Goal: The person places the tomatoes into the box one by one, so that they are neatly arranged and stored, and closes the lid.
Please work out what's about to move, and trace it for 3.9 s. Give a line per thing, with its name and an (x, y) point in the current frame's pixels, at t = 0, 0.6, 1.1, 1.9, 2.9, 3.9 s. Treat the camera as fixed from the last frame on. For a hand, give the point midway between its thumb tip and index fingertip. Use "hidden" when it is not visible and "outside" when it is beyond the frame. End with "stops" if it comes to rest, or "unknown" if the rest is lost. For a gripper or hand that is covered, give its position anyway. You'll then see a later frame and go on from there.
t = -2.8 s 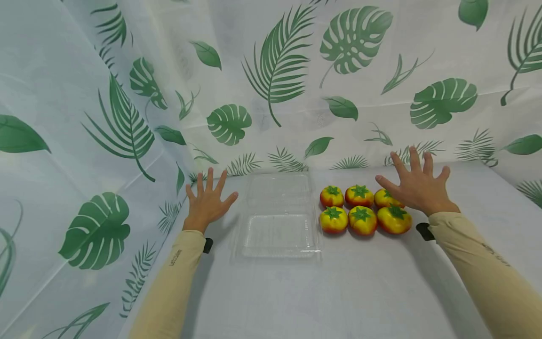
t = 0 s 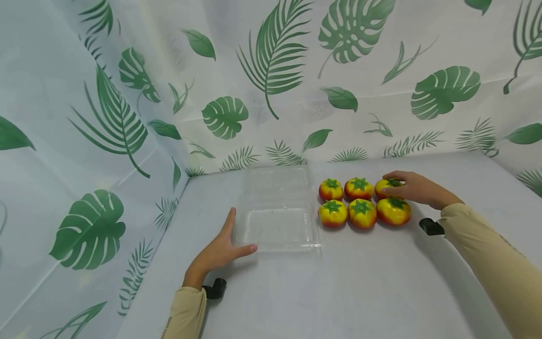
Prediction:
red and yellow tomato: (390, 190) (392, 187) (388, 176) (345, 172) (275, 188) (255, 210)
right hand: (391, 186) (397, 182) (393, 170) (348, 166) (281, 183) (261, 205)

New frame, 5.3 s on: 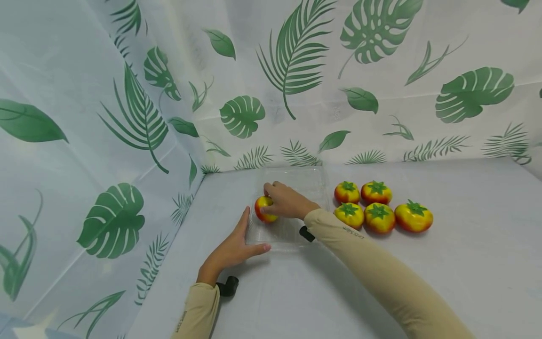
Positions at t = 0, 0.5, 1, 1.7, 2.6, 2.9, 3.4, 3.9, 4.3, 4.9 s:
right hand: (272, 204) (272, 203) (278, 201) (305, 190) (358, 190) (375, 188) (405, 195) (410, 207) (412, 214) (416, 211)

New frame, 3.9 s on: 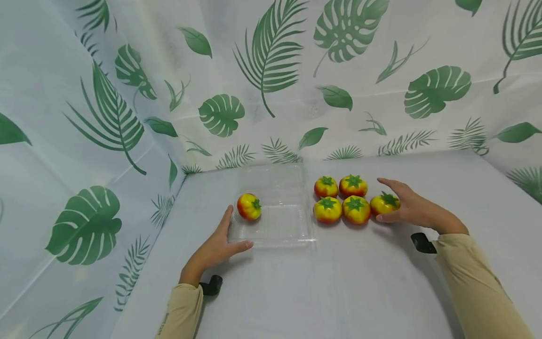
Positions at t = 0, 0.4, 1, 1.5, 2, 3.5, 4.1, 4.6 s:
red and yellow tomato: (385, 207) (385, 207) (388, 202) (390, 194) (381, 188) (294, 191) (258, 209) (249, 222)
right hand: (384, 198) (386, 205) (389, 202) (391, 193) (382, 187) (300, 189) (265, 206) (257, 219)

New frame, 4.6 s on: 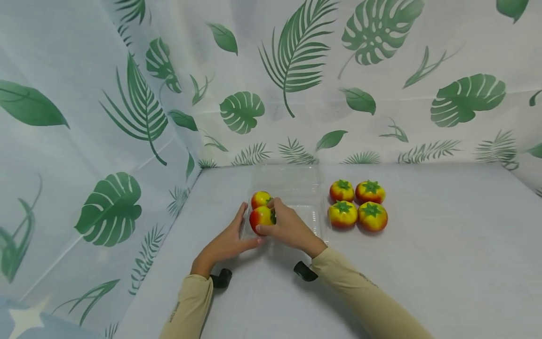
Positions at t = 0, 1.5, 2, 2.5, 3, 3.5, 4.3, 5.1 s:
right hand: (271, 218) (270, 220) (278, 211) (317, 175) (378, 160) (390, 173) (386, 187) (390, 190)

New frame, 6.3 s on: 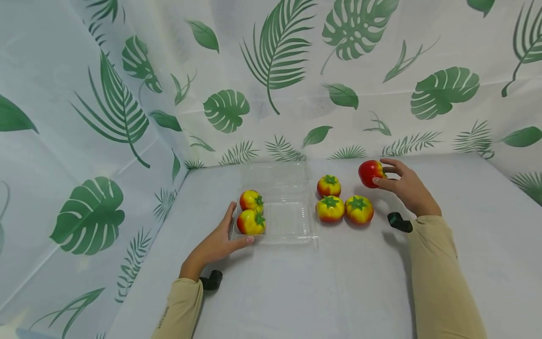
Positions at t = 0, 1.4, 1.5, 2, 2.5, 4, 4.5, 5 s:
red and yellow tomato: (372, 173) (305, 172) (301, 173) (283, 180) (278, 193) (274, 201) stops
right hand: (384, 169) (315, 170) (311, 171) (291, 178) (285, 192) (281, 200) (284, 195) (289, 185)

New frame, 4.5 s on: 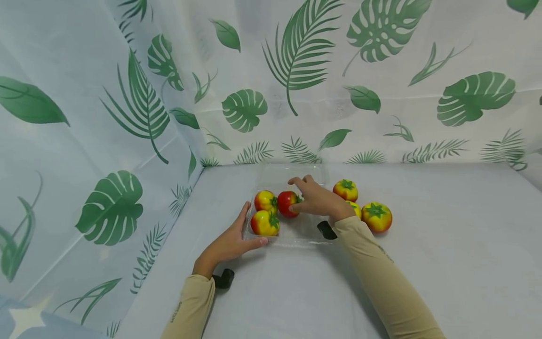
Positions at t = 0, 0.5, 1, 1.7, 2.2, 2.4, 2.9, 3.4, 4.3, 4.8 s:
red and yellow tomato: (376, 217) (376, 217) (376, 217) (376, 217) (380, 219) (384, 218) (389, 217) (394, 217) (354, 193) (315, 202)
right hand: (298, 198) (304, 188) (326, 177) (365, 197) (376, 206) (380, 209) (390, 213) (390, 214) (353, 191) (313, 202)

